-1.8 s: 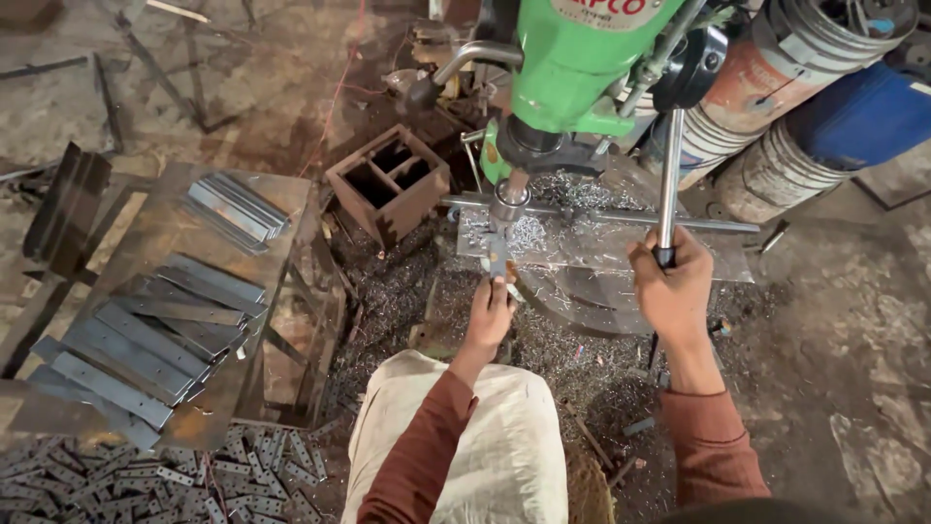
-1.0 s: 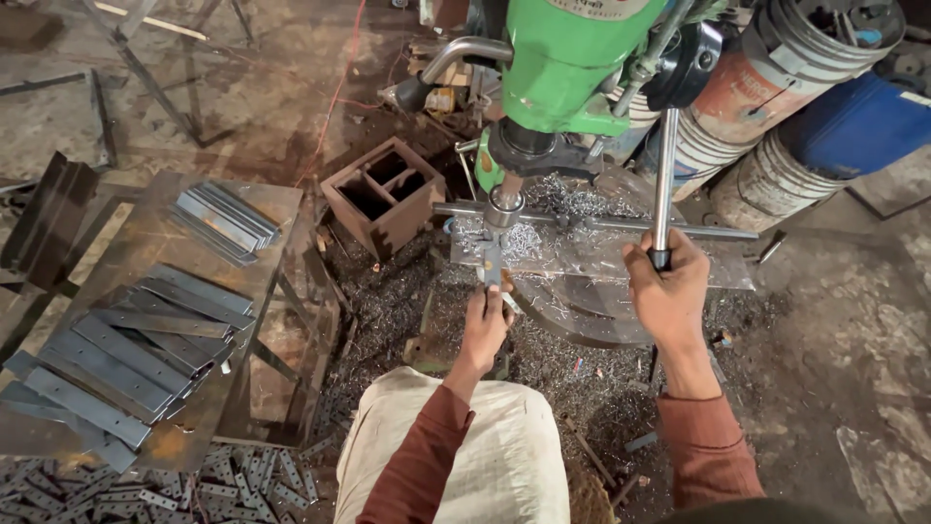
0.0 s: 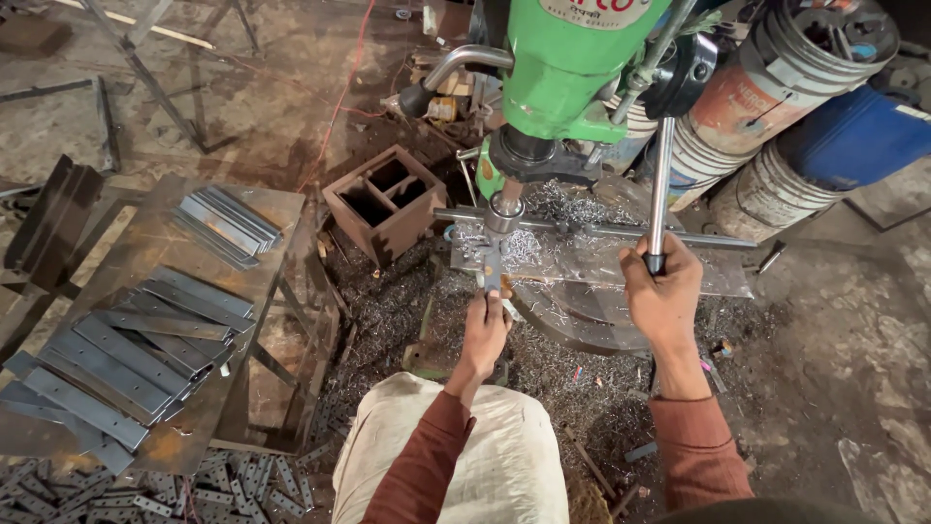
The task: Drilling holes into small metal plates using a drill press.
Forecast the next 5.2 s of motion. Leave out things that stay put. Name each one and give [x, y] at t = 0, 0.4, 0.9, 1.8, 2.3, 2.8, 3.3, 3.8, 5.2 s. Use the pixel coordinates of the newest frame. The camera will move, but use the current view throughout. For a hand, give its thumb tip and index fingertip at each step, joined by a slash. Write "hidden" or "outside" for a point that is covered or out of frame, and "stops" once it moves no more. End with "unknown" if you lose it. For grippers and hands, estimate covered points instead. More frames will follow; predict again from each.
small flat gray metal plate: [492, 268] [492, 268] [493, 268] [491, 279] [423, 341] [457, 420] [490, 347] [489, 285] [486, 264]
chrome drill press feed lever with black grip: [660, 189] [658, 190] [647, 184] [692, 195] [690, 192] [685, 192] [680, 190] [679, 191] [668, 188]
left hand: [495, 293]/[510, 297] [494, 293]/[509, 298] [497, 295]/[508, 297] [496, 316]/[508, 318] [442, 364]/[441, 360] [446, 437]/[446, 432] [482, 387]/[487, 354] [497, 324]/[491, 295] [491, 286]/[502, 291]
right hand: [625, 251]/[636, 258] [623, 250]/[634, 259] [612, 229]/[623, 239] [654, 248]/[673, 260] [650, 249]/[666, 257] [645, 248]/[659, 255] [641, 250]/[656, 253] [640, 249]/[656, 250] [650, 235]/[650, 268]

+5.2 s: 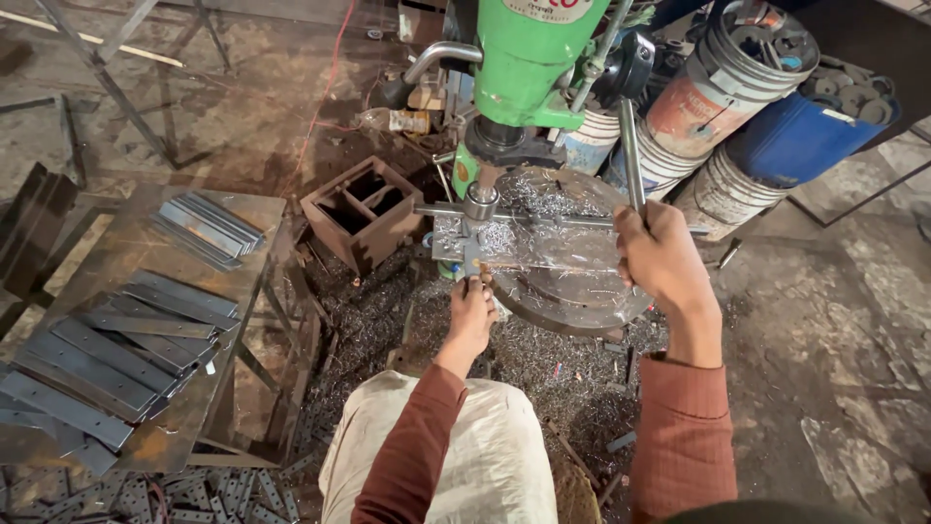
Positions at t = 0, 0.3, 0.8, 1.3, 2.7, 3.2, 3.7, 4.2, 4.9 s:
chrome drill press feed lever with black grip: [633, 164] [633, 164] [629, 169] [623, 171] [625, 173] [624, 173] [623, 175] stops
right hand: [620, 207]/[622, 237] [620, 204]/[622, 237] [615, 213]/[613, 235] [600, 234]/[613, 240] [600, 234]/[609, 235] [600, 234]/[608, 234] [597, 234]/[606, 234] [595, 233]/[603, 233] [592, 232]/[598, 230]

